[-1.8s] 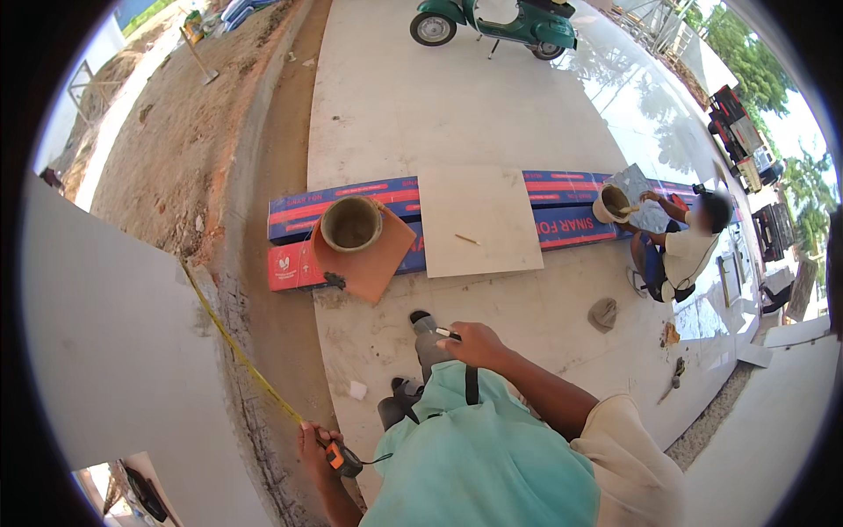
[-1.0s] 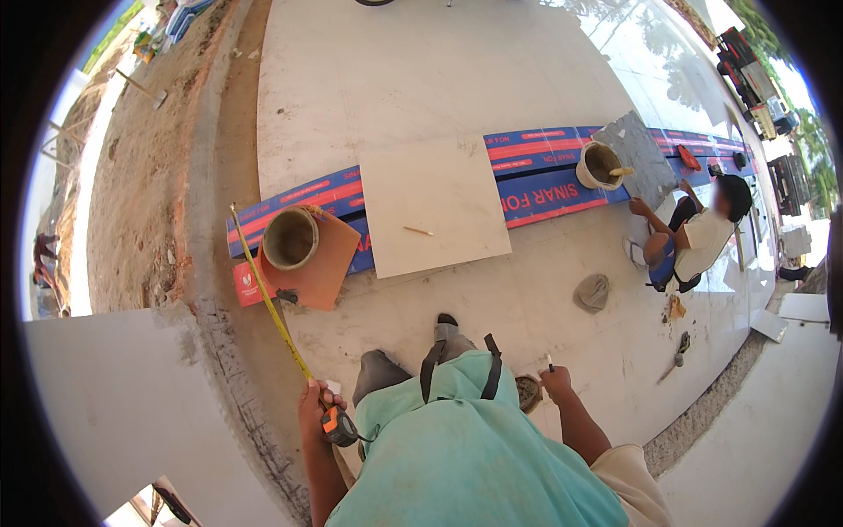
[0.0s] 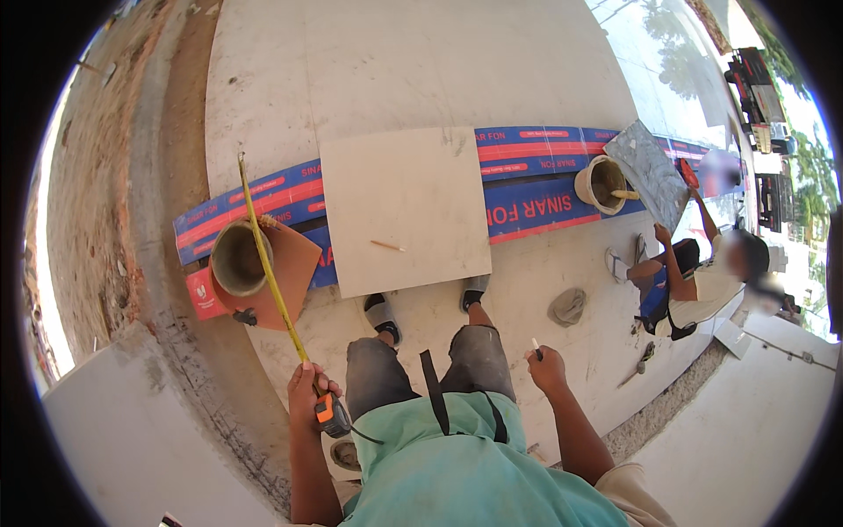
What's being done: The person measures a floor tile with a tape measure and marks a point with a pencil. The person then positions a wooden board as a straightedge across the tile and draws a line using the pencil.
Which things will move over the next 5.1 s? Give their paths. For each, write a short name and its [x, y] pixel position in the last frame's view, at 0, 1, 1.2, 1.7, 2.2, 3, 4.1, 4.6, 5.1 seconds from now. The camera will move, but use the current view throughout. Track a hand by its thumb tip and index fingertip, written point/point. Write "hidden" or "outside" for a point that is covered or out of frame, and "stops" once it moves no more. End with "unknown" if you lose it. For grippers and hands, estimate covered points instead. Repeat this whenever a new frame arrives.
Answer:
orange and black tape measure with yellow blade: [331, 414] [421, 270] [409, 266] [397, 280] [385, 294] [403, 269] [414, 230] [408, 236] [418, 243]
black marker pen with white end: [537, 349] [478, 251] [449, 203] [413, 140] [415, 137] [412, 137] [421, 224] [411, 227] [417, 236]
left hand: [304, 360]/[316, 371] [397, 245]/[407, 249] [385, 243]/[396, 248] [337, 270]/[350, 260] [342, 290]/[353, 280] [371, 261]/[382, 251] [379, 222]/[383, 219] [373, 242]/[375, 247] [378, 264]/[368, 278]
right hand: [527, 354]/[533, 361] [473, 251]/[473, 247] [450, 204]/[446, 195] [414, 142]/[413, 129] [414, 142]/[416, 127] [411, 141]/[413, 125] [423, 247]/[401, 221] [416, 248]/[399, 233] [424, 254]/[410, 246]

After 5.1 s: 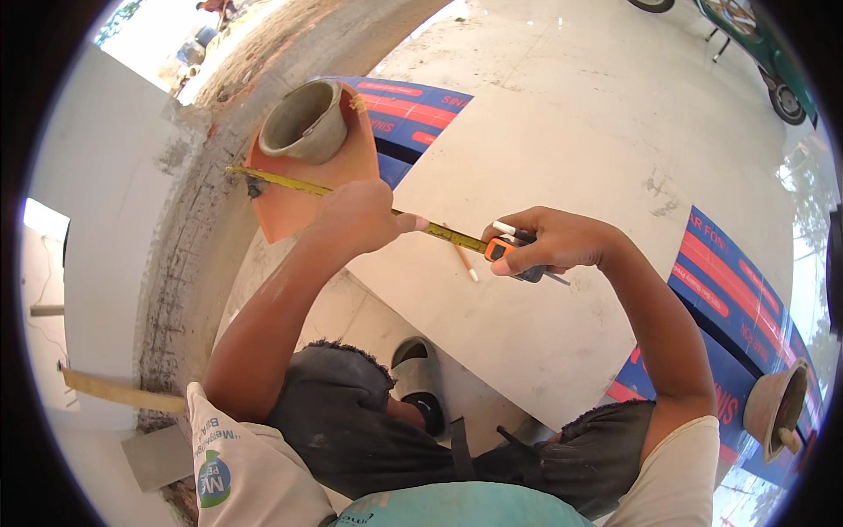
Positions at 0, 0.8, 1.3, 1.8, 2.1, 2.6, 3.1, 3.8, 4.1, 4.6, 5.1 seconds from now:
orange and black tape measure with yellow blade: [508, 256] [496, 205] [465, 114] [480, 103] [475, 101] [473, 110] [472, 108] [477, 96] [481, 103] stops
black marker pen with white end: [516, 233] [486, 195] [458, 108] [474, 96] [471, 99] [475, 114] [475, 114] [481, 103] [485, 110] stops
left hand: [411, 228]/[372, 230] [411, 243]/[413, 239] [412, 166]/[412, 166] [428, 148]/[430, 148] [426, 150]/[427, 148] [429, 166]/[428, 162] [438, 162]/[442, 147] [441, 151]/[444, 141] stops
right hand: [499, 271]/[491, 250] [485, 228]/[488, 191] [460, 132]/[456, 94] [474, 118]/[471, 82] [475, 121]/[470, 86] [478, 130]/[472, 104] [479, 128]/[471, 106] [487, 119]/[476, 98] [492, 127]/[480, 104] [489, 127]/[478, 102] [487, 121]/[484, 97]

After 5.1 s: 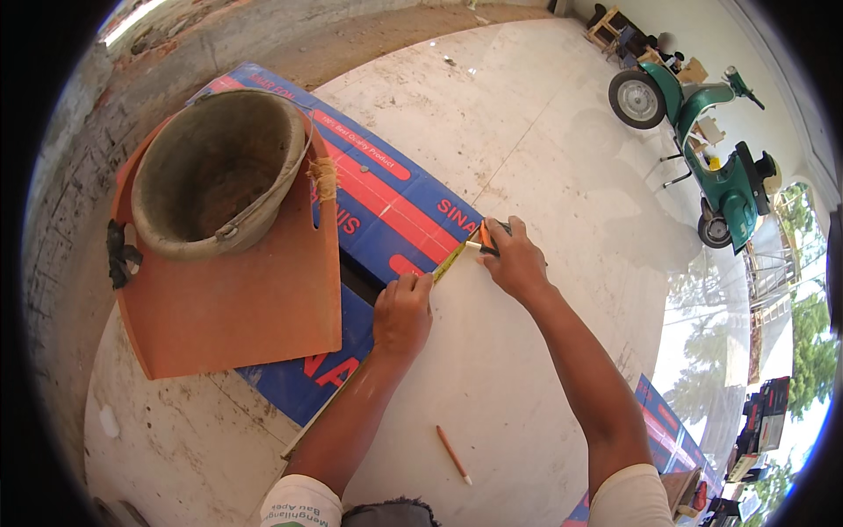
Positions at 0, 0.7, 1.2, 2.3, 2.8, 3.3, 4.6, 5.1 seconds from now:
orange and black tape measure with yellow blade: [493, 236] [499, 235] [499, 238] [499, 239] [500, 238] hidden [495, 238] [479, 283]
black marker pen with white end: [482, 248] [510, 258] [493, 266] [491, 268] [490, 269] [491, 270] [651, 422] [635, 434]
right hand: [486, 258]/[492, 222] [506, 232]/[486, 251] [473, 248]/[473, 266] [467, 254]/[469, 268] [466, 254]/[468, 269] [466, 255]/[468, 268] [638, 408]/[629, 400] [627, 422]/[614, 417]

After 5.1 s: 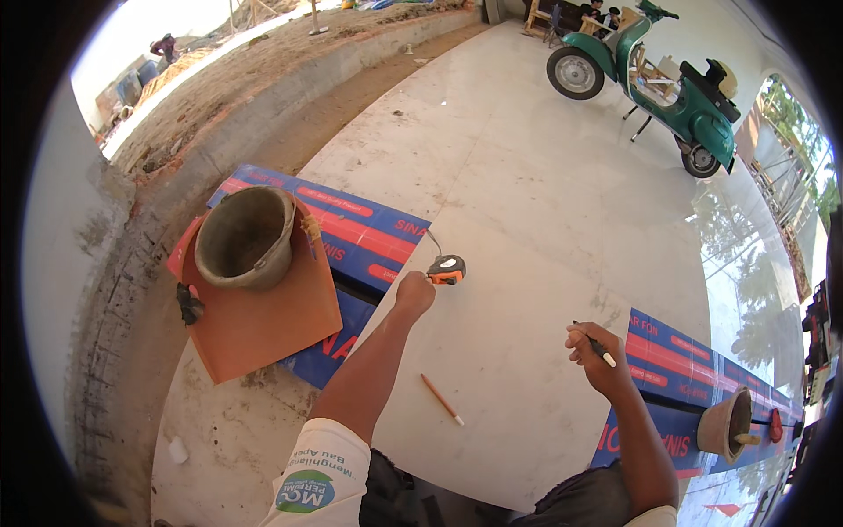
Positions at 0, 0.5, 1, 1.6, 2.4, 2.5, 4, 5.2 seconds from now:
orange and black tape measure with yellow blade: [447, 270] [581, 246] [652, 320] [622, 301] [611, 312] [611, 317] [646, 353] [628, 338]
black marker pen with white end: [595, 345] [639, 400] [667, 460] [651, 433] [665, 391] [664, 393] [678, 411] [639, 340]
left hand: [430, 282]/[426, 288] [568, 273]/[572, 281] [636, 340]/[636, 344] [610, 323]/[611, 334] [597, 340]/[595, 341] [599, 344]/[596, 344] [628, 368]/[624, 363] [609, 375]/[601, 369]
right hand: [576, 333]/[570, 335] [623, 385]/[616, 393] [656, 443]/[648, 456] [645, 417]/[650, 426] [662, 379]/[655, 383] [662, 380]/[655, 383] [673, 400]/[668, 404] [622, 346]/[625, 334]

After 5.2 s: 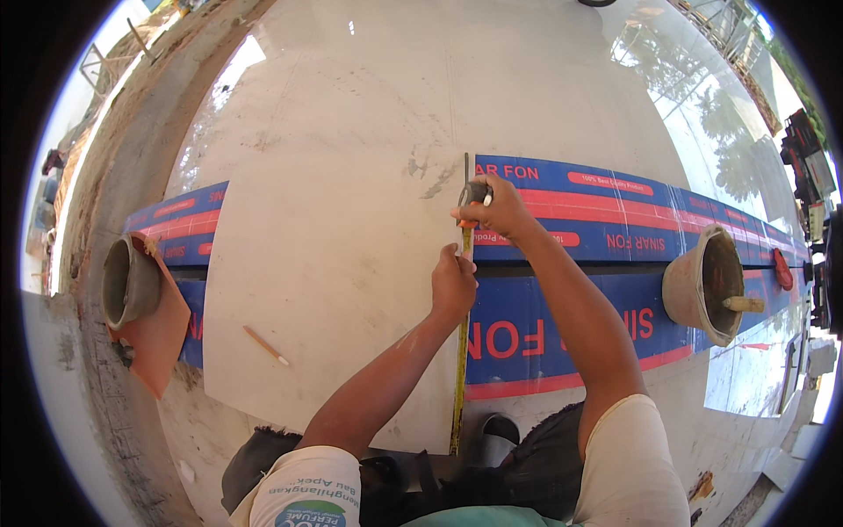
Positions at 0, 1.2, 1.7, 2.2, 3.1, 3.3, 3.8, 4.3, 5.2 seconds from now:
orange and black tape measure with yellow blade: [473, 199] [465, 205] [468, 166] [464, 154] [463, 150] [471, 150] [469, 159] stops
black marker pen with white end: [487, 196] hidden [465, 165] [458, 162] [463, 160] [476, 159] [489, 168] [534, 171] [492, 213]
left hand: [465, 254]/[459, 249] [455, 288]/[448, 276] [446, 294]/[443, 265] [455, 289]/[454, 263] [454, 279]/[460, 229] [456, 278]/[464, 226] stops
right hand: [455, 214]/[465, 194] [450, 189]/[461, 190] [442, 178]/[465, 160] [439, 168]/[467, 142] [438, 160]/[473, 138] [448, 157]/[480, 138] [464, 165]/[489, 141] [508, 162]/[507, 175] [469, 218]/[480, 228]

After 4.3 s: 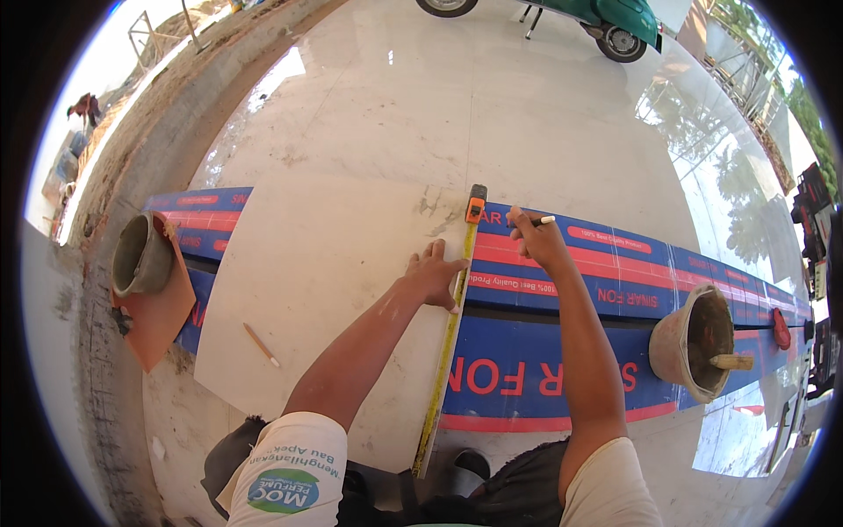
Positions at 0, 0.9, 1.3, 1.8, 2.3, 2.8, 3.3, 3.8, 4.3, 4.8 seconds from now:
black marker pen with white end: [535, 223] [490, 258] [488, 259] [487, 257] [490, 254] [487, 256] [488, 253] [486, 253] [485, 252] [491, 221]
right hand: [511, 212]/[510, 224] [469, 260]/[478, 271] [468, 261]/[477, 272] [465, 261]/[478, 273] [471, 260]/[483, 270] [466, 261]/[478, 272] [467, 260]/[482, 271] [465, 261]/[481, 271] [468, 260]/[482, 268] [461, 219]/[496, 197]

